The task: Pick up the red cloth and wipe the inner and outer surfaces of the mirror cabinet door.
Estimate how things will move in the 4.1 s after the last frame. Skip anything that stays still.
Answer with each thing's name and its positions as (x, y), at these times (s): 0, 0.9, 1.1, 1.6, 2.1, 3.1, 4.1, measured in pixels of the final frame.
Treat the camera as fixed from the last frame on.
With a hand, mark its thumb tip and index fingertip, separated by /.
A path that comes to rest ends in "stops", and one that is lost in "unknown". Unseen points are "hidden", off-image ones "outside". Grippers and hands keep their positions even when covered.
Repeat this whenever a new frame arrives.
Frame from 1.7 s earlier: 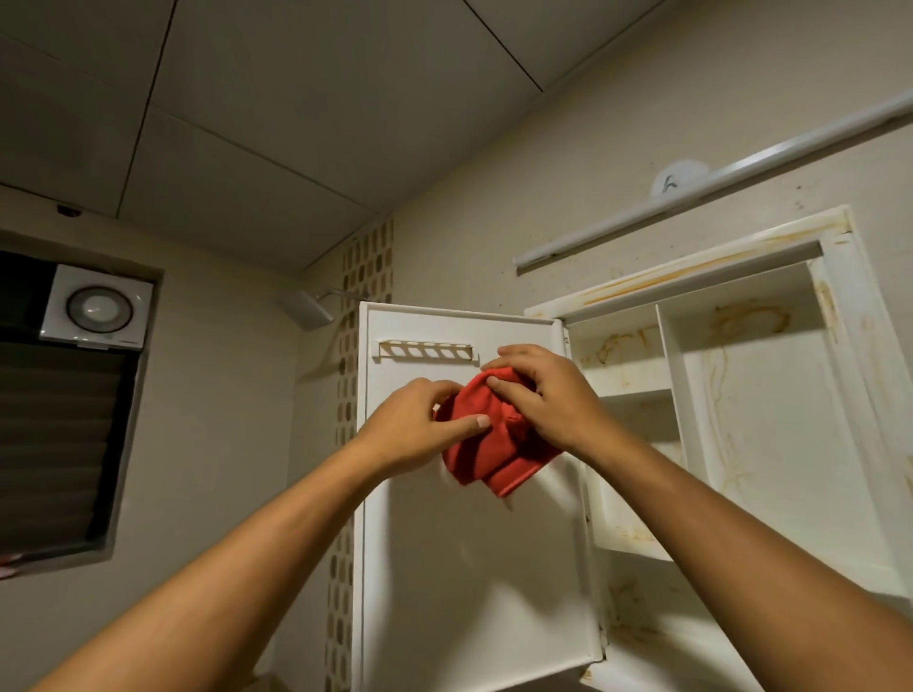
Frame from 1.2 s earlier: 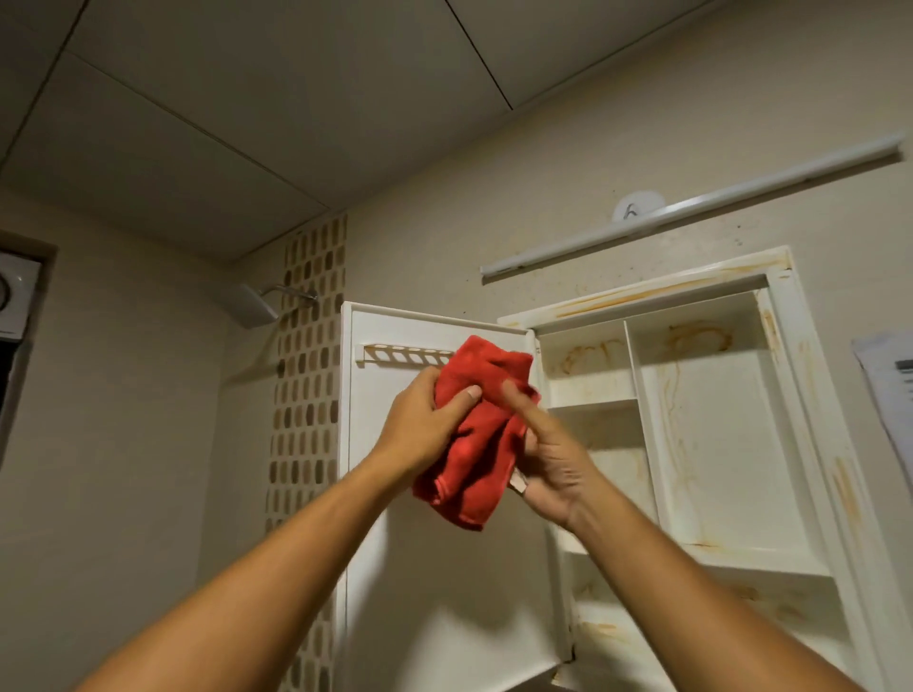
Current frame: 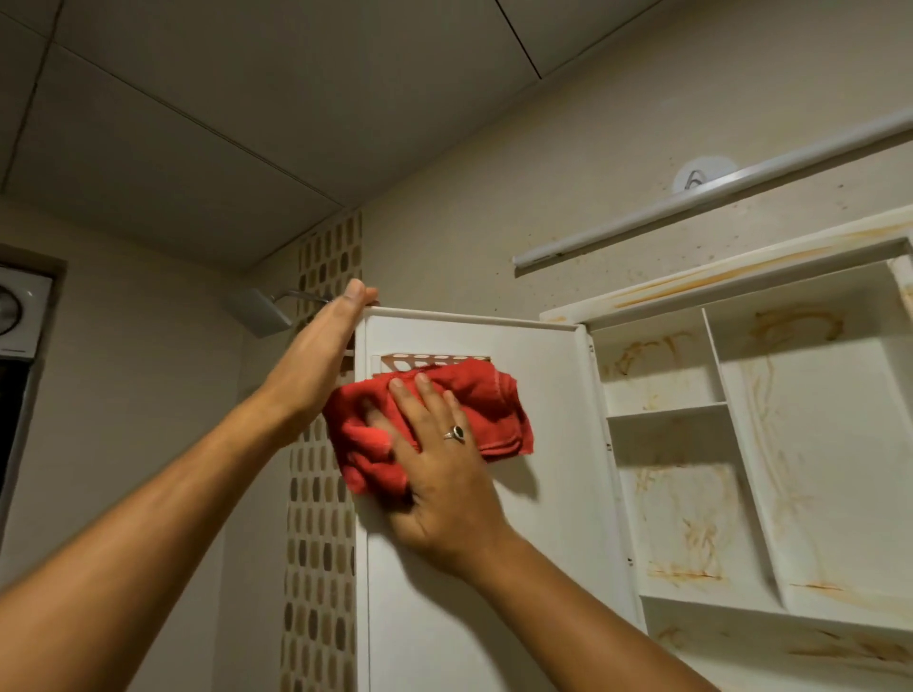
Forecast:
red cloth: (428, 425) (460, 427) (447, 499) (589, 491) (451, 536) (456, 586) (471, 668)
left hand: (356, 283)/(381, 290) (334, 291)/(367, 284) (296, 379)/(332, 347) (308, 403)/(348, 366) (298, 433)/(340, 396) (315, 525)/(346, 459) (316, 601)/(355, 520)
right hand: (379, 471)/(384, 393) (375, 448)/(402, 380) (359, 539)/(381, 465) (531, 516)/(558, 449) (365, 580)/(389, 502) (363, 633)/(392, 547) outside/(409, 623)

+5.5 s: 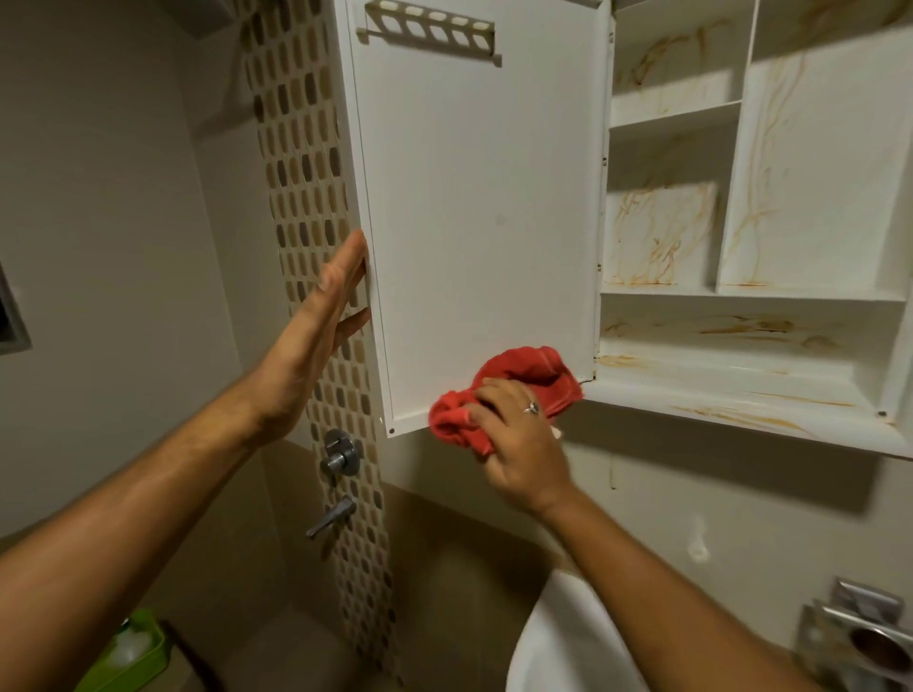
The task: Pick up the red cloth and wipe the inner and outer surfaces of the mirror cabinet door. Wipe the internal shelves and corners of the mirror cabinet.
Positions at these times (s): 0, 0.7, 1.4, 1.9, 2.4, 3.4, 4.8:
red cloth: (506, 395) (448, 417) (583, 385) (488, 440) (432, 435) (564, 109) (673, 78)
left hand: (344, 273)/(365, 234) (328, 272)/(362, 240) (346, 271)/(365, 235) (341, 268)/(365, 229) (313, 239)/(356, 220) (558, 71)/(568, 18) outside
right hand: (477, 434)/(470, 409) (417, 425)/(410, 402) (561, 403)/(553, 387) (459, 431)/(451, 409) (417, 451)/(386, 409) (590, 41)/(582, 22) (665, 105)/(643, 106)

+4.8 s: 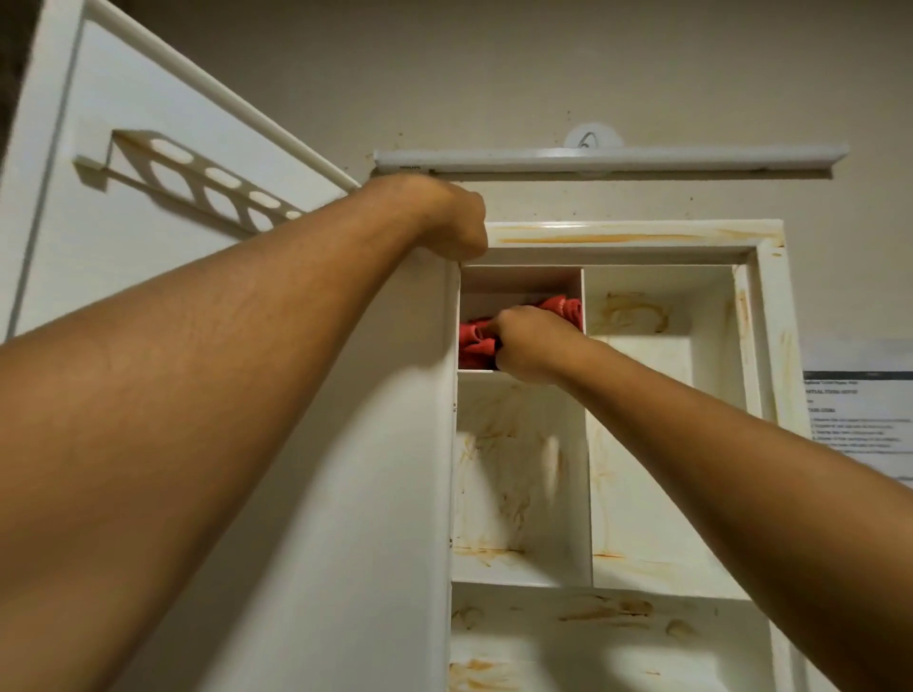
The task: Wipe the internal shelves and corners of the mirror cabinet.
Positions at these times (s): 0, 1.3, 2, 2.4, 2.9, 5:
red cloth: (511, 331) (521, 322) (505, 336) (535, 329) (510, 337) (505, 348)
left hand: (457, 235)/(466, 210) (465, 241)/(473, 215) (468, 245)/(470, 217) (471, 247)/(472, 216) (473, 247)/(471, 218) (471, 239)/(462, 211)
right hand: (506, 354)/(483, 350) (470, 347)/(492, 357) (481, 357)/(487, 370) (467, 358)/(470, 367) (468, 358)/(473, 369) (499, 362)/(512, 361)

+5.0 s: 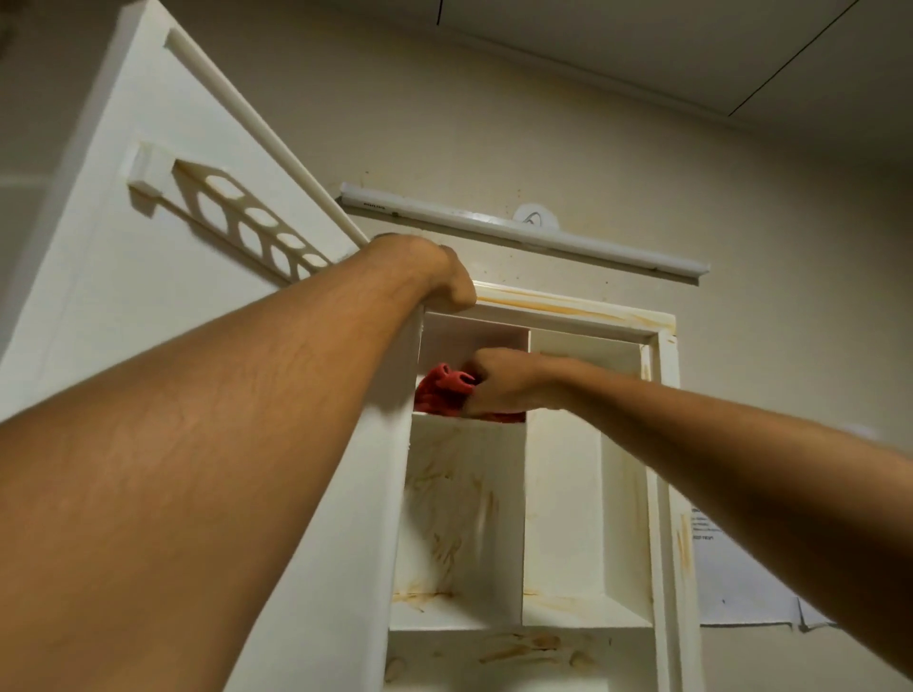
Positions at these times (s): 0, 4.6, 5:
red cloth: (459, 394) (443, 396) (436, 392)
right hand: (452, 407)/(465, 406) (451, 398)/(447, 396) (426, 384)/(438, 399)

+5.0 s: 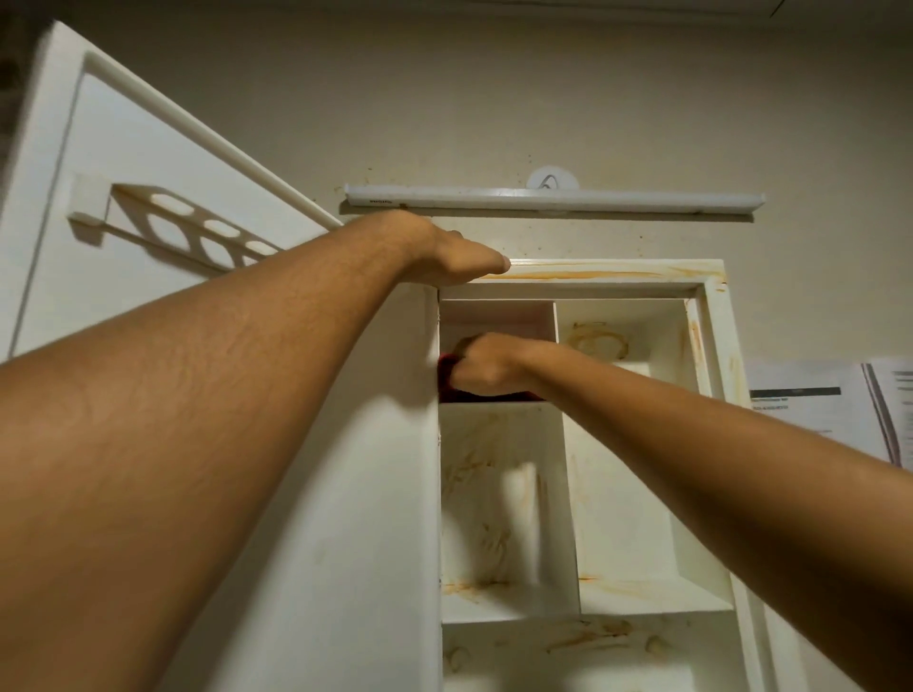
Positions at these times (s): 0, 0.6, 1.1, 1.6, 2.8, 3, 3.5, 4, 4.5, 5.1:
red cloth: (464, 380) (470, 381) (459, 377) (449, 374) (662, 401) (645, 435) (583, 391) (575, 399) (584, 374) (584, 465)
right hand: (452, 372)/(466, 387) (466, 389)/(477, 401) (453, 386)/(484, 397) (441, 395)/(449, 387) (659, 366)/(663, 357) (639, 385)/(657, 357) (561, 382)/(556, 352) (568, 396)/(555, 348) (577, 390)/(569, 346) (571, 469)/(567, 406)

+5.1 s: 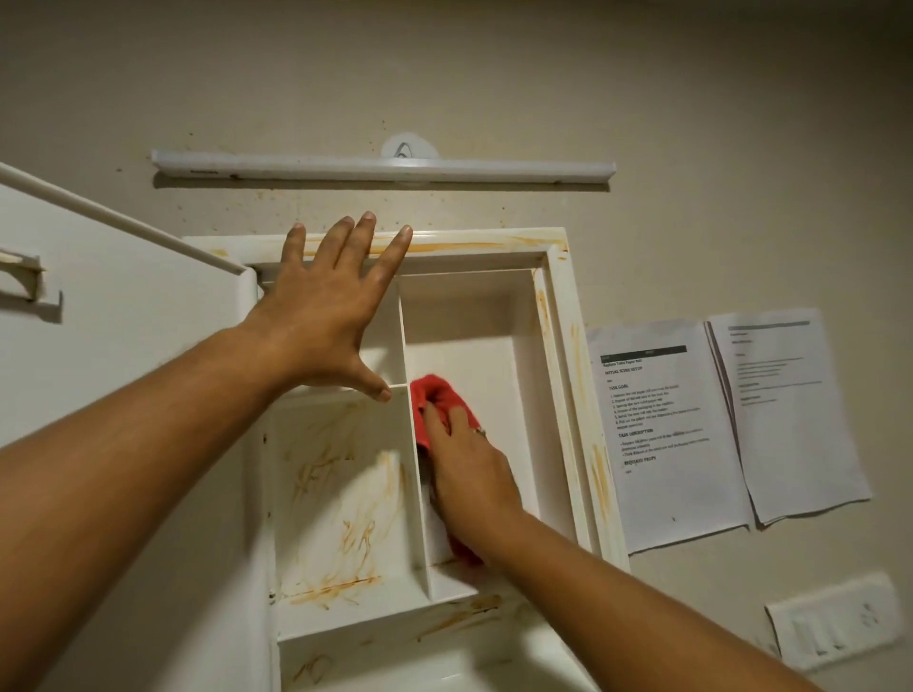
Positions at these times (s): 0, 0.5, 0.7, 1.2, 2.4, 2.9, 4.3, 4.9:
red cloth: (447, 449) (494, 476) (490, 400) (466, 373) (503, 533) (495, 557) (565, 501) (540, 459)
right hand: (435, 454)/(426, 390) (485, 474)/(519, 408) (479, 396)/(510, 342) (459, 381)/(459, 328) (462, 564)/(466, 576) (476, 566)/(478, 567) (561, 563)/(578, 553) (564, 495)/(555, 503)

